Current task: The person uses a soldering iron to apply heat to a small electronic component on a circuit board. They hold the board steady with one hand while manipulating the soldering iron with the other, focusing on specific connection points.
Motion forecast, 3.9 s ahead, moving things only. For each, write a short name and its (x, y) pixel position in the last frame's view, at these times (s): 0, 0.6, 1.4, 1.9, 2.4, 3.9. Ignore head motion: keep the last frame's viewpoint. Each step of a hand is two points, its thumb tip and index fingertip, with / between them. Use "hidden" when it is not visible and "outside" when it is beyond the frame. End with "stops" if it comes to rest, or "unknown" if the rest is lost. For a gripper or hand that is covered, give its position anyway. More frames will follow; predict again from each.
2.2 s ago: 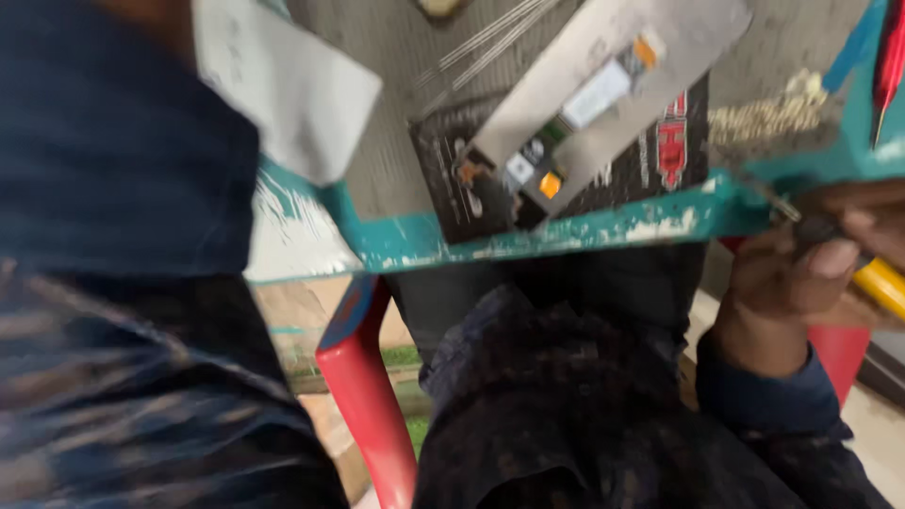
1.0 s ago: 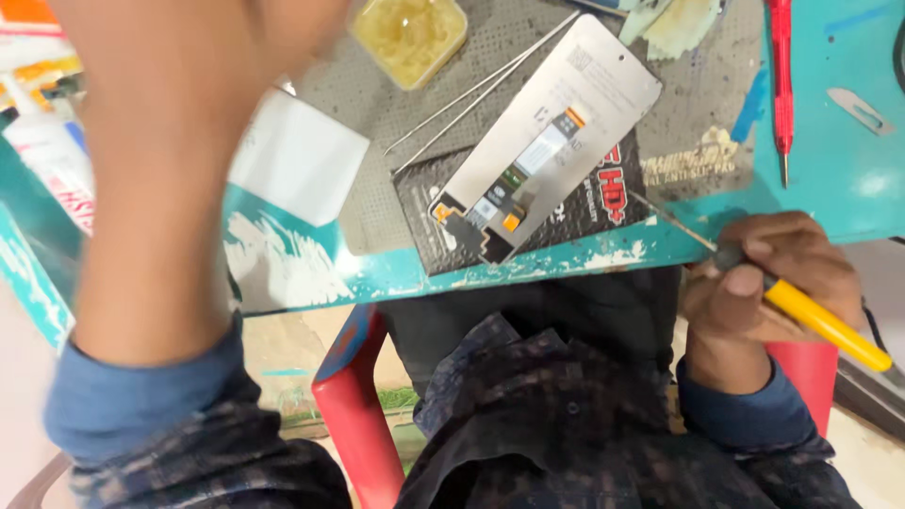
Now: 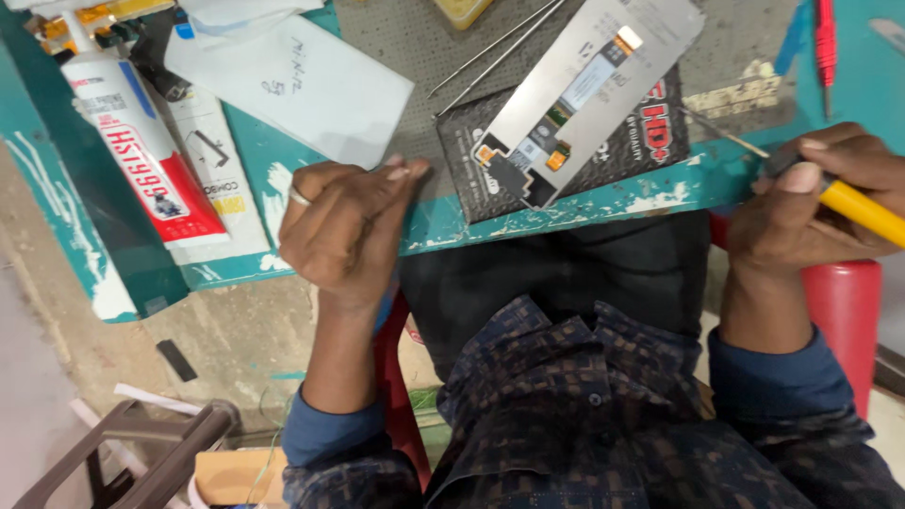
yellow-handled soldering iron: (827, 192) (833, 194) (840, 200) (835, 211) (853, 255) (832, 323)
left hand: (420, 166)/(395, 178) (391, 171)/(392, 182) (395, 158)/(292, 153) (389, 183)/(348, 173) (553, 215)/(564, 180) (548, 251)/(569, 207)
right hand: (805, 168)/(819, 154) (819, 176)/(821, 149) (831, 177)/(823, 156) (840, 214)/(808, 198) (867, 265)/(827, 248) (782, 303)/(788, 293)

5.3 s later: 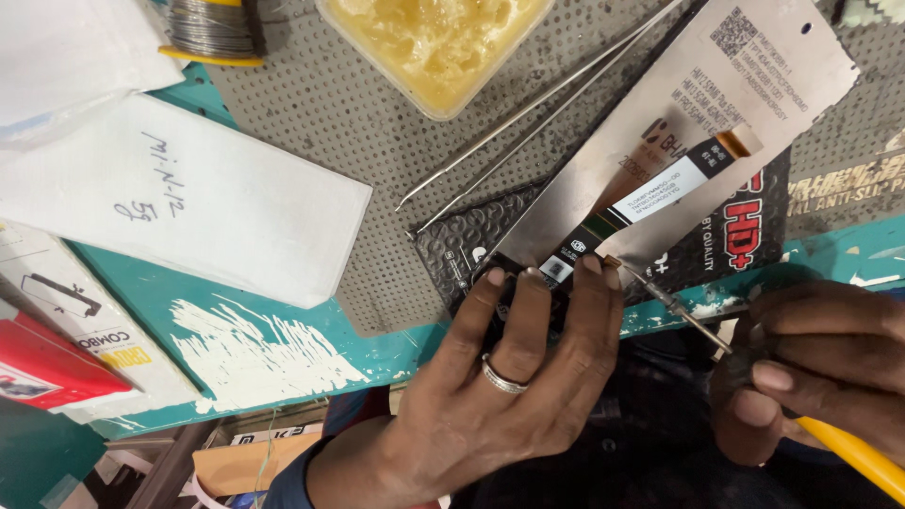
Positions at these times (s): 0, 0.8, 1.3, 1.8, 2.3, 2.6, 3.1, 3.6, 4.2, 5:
right hand: (765, 382)/(759, 363) (745, 376)/(756, 365) (747, 376)/(757, 365) (757, 356)/(769, 352) (737, 365)/(759, 359) (744, 368)/(764, 362) (741, 363)/(767, 362) (742, 361)/(761, 361) (737, 370)/(760, 364) (756, 383)/(774, 370)

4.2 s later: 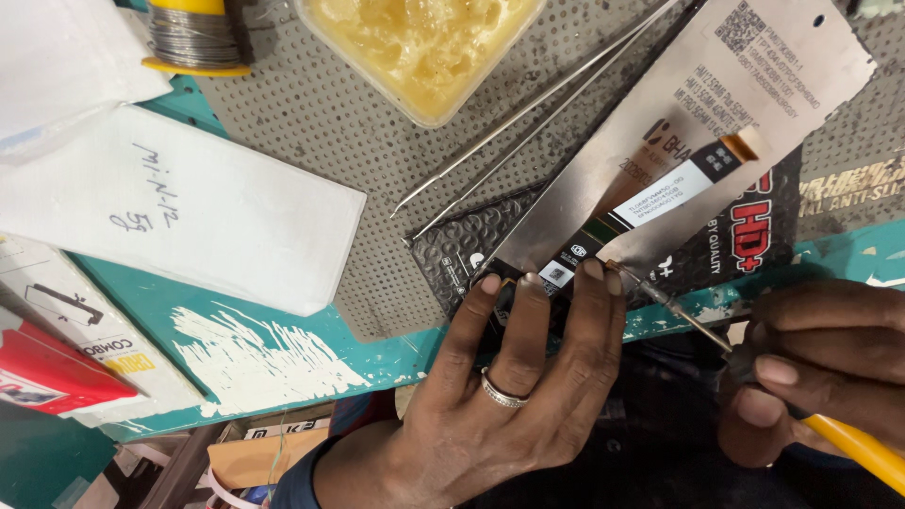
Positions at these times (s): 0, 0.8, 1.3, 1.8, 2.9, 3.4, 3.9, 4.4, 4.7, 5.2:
right hand: (749, 368)/(772, 362) (768, 380)/(787, 368) (751, 374)/(772, 360) (752, 366)/(786, 360) (759, 374)/(765, 361) (757, 378)/(767, 361) (775, 387)/(779, 367) (776, 394)/(783, 373) (771, 390)/(782, 372) (747, 374)/(766, 363)

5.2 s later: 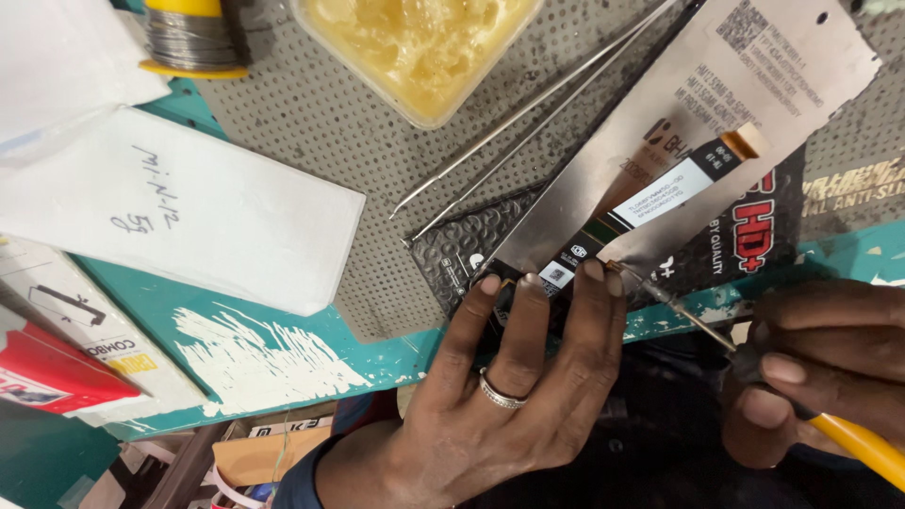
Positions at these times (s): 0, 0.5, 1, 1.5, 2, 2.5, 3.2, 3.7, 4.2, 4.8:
yellow-handled soldering iron: (810, 414) (770, 377) (758, 363) (751, 332) (762, 321) (787, 309) (782, 309) (774, 324) (776, 380) (763, 388)
left hand: (608, 340)/(604, 274) (580, 322)/(590, 270) (571, 315)/(582, 260) (582, 309)/(583, 245) (573, 311)/(572, 250) (572, 310)/(569, 250) (571, 311)/(566, 248) (572, 314)/(572, 251) (561, 325)/(578, 264) (575, 325)/(584, 270)
right hand: (751, 374)/(770, 362) (718, 337)/(742, 326) (706, 323)/(729, 306) (703, 295)/(733, 282) (712, 287)/(752, 274) (733, 276)/(778, 255) (728, 267)/(773, 253) (718, 294)/(772, 278) (723, 339)/(757, 324) (714, 344)/(730, 329)

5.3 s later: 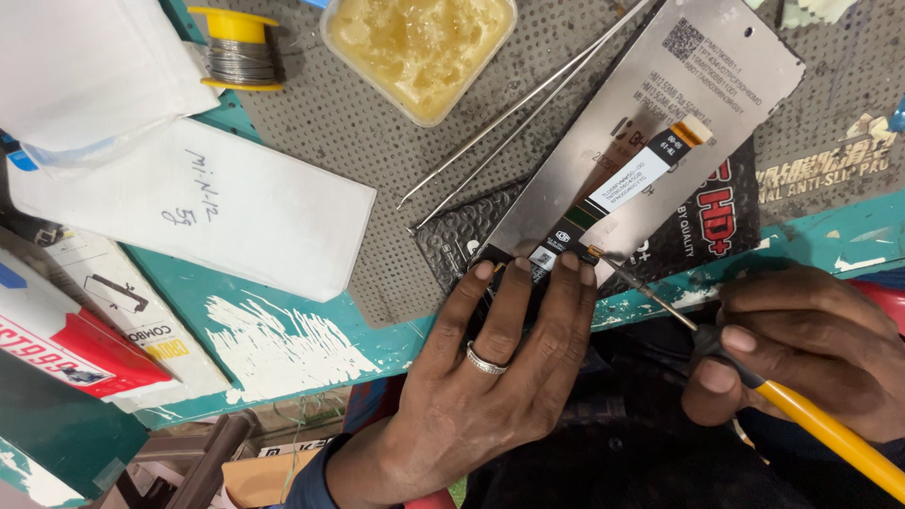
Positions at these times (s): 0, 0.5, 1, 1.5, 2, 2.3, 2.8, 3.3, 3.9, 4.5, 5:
right hand: (721, 345)/(724, 325) (703, 362)/(722, 330) (704, 347)/(724, 329) (704, 344)/(721, 332) (704, 350)/(719, 334) (712, 348)/(720, 333) (708, 354)/(719, 334) (715, 352)/(718, 332) (712, 350)/(723, 336) (725, 344)/(741, 342) (721, 346)/(736, 337)

